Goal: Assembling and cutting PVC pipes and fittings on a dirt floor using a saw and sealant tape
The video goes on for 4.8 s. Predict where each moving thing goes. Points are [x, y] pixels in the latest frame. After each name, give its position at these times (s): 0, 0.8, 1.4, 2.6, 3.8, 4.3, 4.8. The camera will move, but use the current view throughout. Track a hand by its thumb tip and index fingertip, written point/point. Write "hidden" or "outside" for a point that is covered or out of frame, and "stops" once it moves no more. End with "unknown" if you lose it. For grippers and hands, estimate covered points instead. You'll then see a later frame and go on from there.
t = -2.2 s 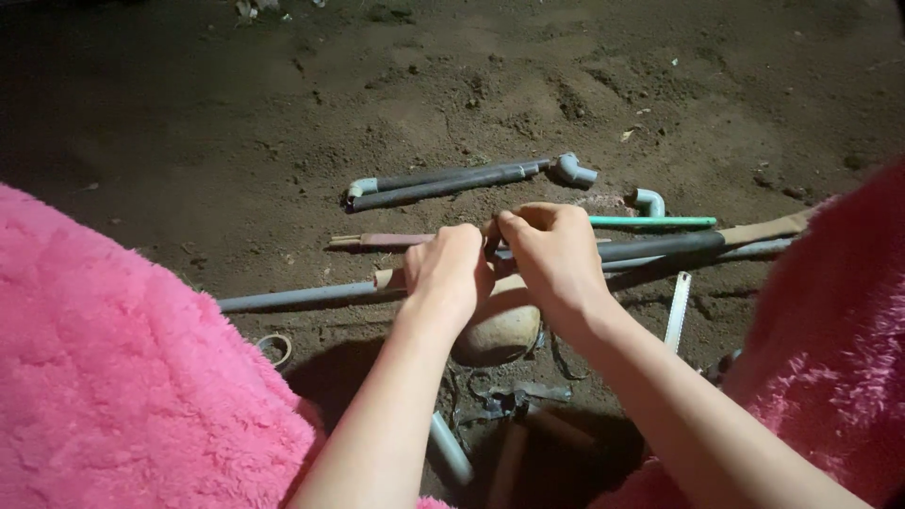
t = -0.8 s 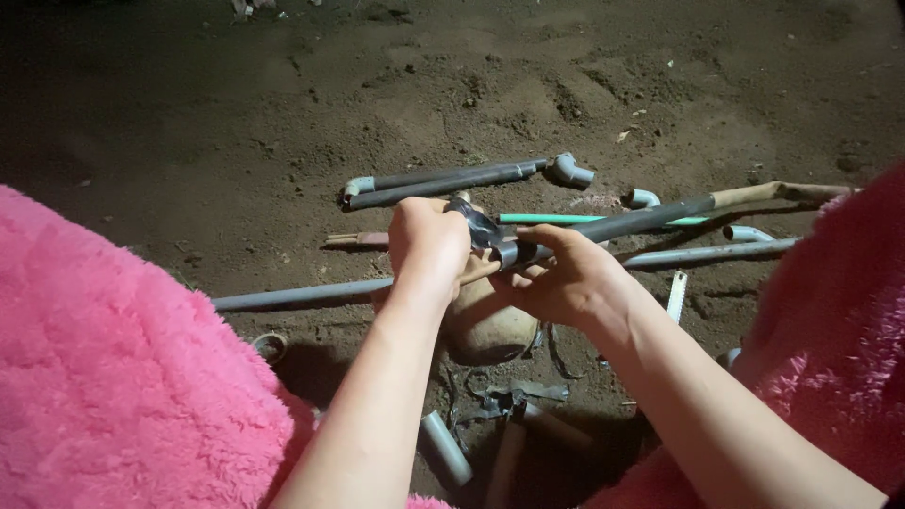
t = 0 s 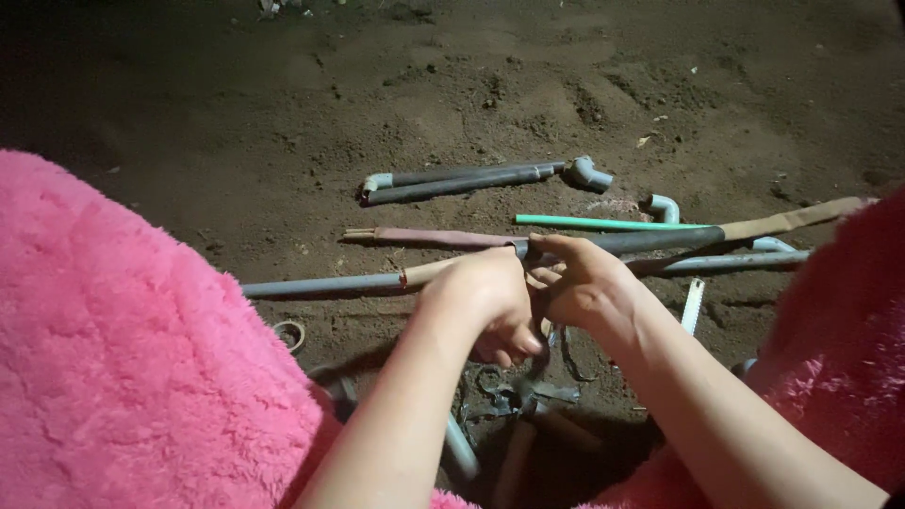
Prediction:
long wooden stick with black pipe sleeve: [714, 235] [727, 246] [747, 234] [610, 263] [582, 268] [541, 286] [535, 286]
short wooden stick: [431, 271] [420, 285] [460, 245] [447, 251] [462, 217] stops
strip of black tape: [534, 304] [522, 266] hidden hidden hidden hidden hidden
medium wooden stick: hidden hidden hidden hidden hidden [889, 223] [846, 217]
left hand: [530, 365]/[509, 362] [490, 272]/[487, 275] [455, 301]/[438, 291] [434, 286]/[435, 276] [522, 219]/[484, 273] [540, 254]/[515, 293] [526, 253]/[505, 283]
right hand: [530, 237]/[531, 251] [538, 246]/[542, 272] [577, 238]/[576, 250] [573, 243]/[576, 279] [622, 231]/[607, 250] [662, 243]/[648, 255] [659, 240]/[654, 250]

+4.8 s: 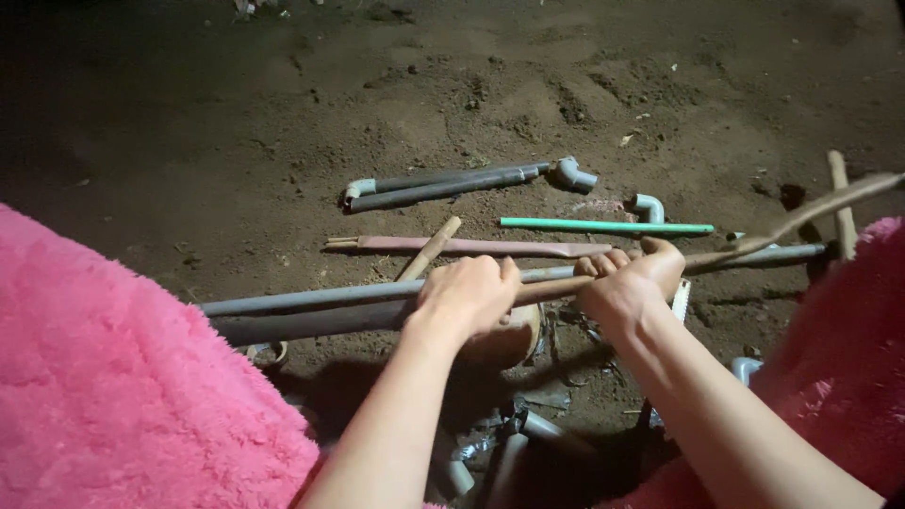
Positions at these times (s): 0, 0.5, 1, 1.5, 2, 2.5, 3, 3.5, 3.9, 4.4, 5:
long wooden stick with black pipe sleeve: [523, 293] [538, 271] [540, 221] [544, 225] [549, 225] [545, 216] [560, 226] [547, 208] [542, 210] [537, 202] [529, 190]
left hand: [513, 261]/[493, 291] [510, 300]/[484, 283] [498, 213]/[488, 250] [476, 205]/[465, 245] [491, 207]/[482, 246] [484, 205]/[477, 241] [513, 214]/[507, 252] [512, 203]/[510, 241] [500, 255]/[498, 226] [507, 247]/[495, 253] [470, 170]/[471, 233]
right hand: [645, 242]/[640, 253] [661, 210]/[660, 226] [532, 217]/[531, 231] [533, 240]/[530, 243] [532, 222]/[538, 236] [538, 228]/[528, 230] [548, 239]/[545, 242] [538, 203]/[528, 217] [526, 207]/[527, 211] [523, 204]/[531, 204] [527, 198]/[529, 209]

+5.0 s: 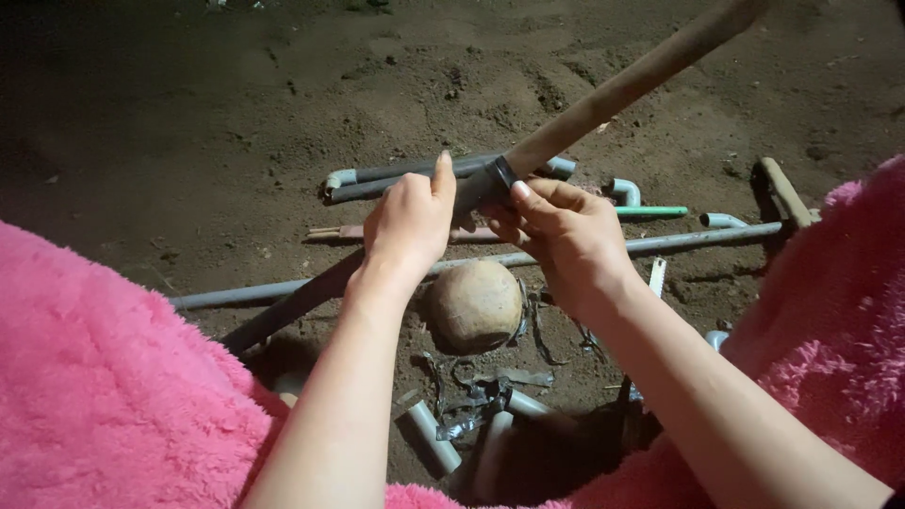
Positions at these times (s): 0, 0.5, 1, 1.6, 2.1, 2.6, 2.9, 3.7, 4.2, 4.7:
long wooden stick with black pipe sleeve: [506, 170] [508, 171] [503, 166] [513, 182] [504, 173] [508, 180] [506, 183] [492, 213] [486, 179] [502, 180]
left hand: [448, 150]/[451, 215] [447, 160]/[447, 218] [439, 157]/[443, 208] [454, 173]/[450, 226] [443, 163]/[443, 212] [455, 165]/[449, 213] [475, 189]/[471, 219] [453, 257]/[450, 220] [420, 265]/[435, 171] [461, 201]/[471, 197]
right hand: [505, 176]/[507, 189] [516, 187]/[522, 191] [512, 182]/[516, 183] [512, 200]/[511, 200] [504, 190]/[507, 193] [510, 198]/[510, 197] [507, 192]/[508, 199] [498, 191]/[499, 196] [484, 156]/[482, 170] [561, 143]/[527, 174]

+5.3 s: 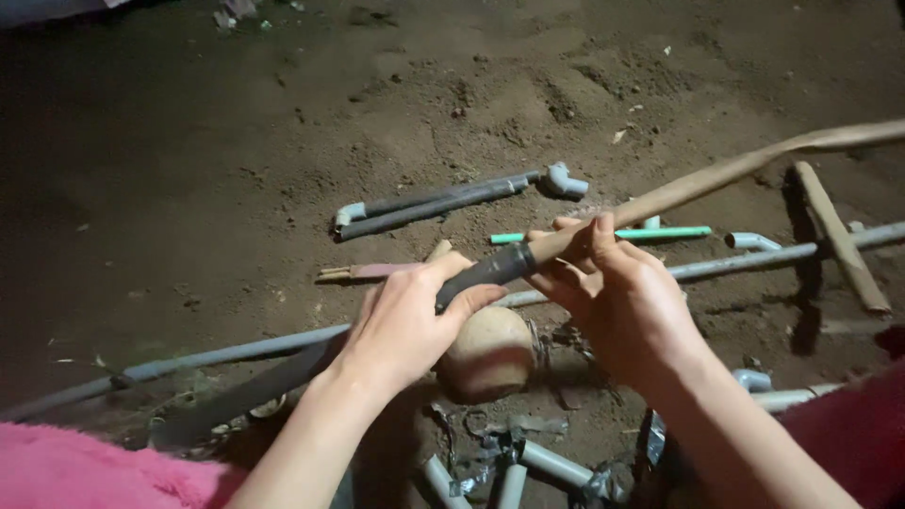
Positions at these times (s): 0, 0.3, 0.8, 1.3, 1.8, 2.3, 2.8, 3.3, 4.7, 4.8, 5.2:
long wooden stick with black pipe sleeve: [526, 256] [530, 257] [521, 272] [522, 283] [528, 251] [529, 244] [527, 241] [537, 265] [511, 248] [507, 260] [498, 270]
left hand: [497, 289]/[481, 277] [498, 292]/[469, 278] [489, 311]/[474, 286] [485, 318]/[477, 296] [494, 293]/[479, 267] [496, 287]/[490, 267] [492, 287]/[486, 263] [501, 307]/[491, 280] [485, 279]/[478, 273] [490, 279]/[484, 259] [476, 269]/[487, 219]
right hand: [597, 218]/[559, 228] [543, 266]/[525, 240] [513, 269]/[536, 279] [512, 271]/[537, 282] [519, 265]/[517, 239] [520, 246]/[520, 251] [520, 247]/[536, 266] [540, 266]/[543, 271] [533, 247]/[520, 242] [529, 252]/[512, 249] [510, 267]/[495, 264]

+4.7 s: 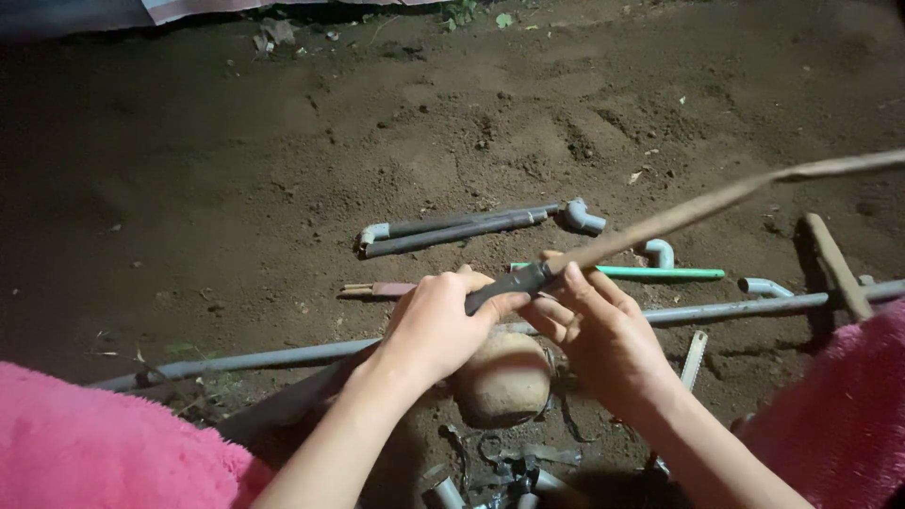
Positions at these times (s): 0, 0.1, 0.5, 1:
long wooden stick with black pipe sleeve: [546, 273] [542, 284] [533, 292] [520, 300]
left hand: [521, 300]/[512, 293] [526, 300]/[519, 281] [512, 289]/[526, 244] [499, 299]/[510, 245]
right hand: [567, 273]/[554, 268] [564, 278]/[545, 274] [545, 290]/[529, 287] [526, 299]/[511, 299]

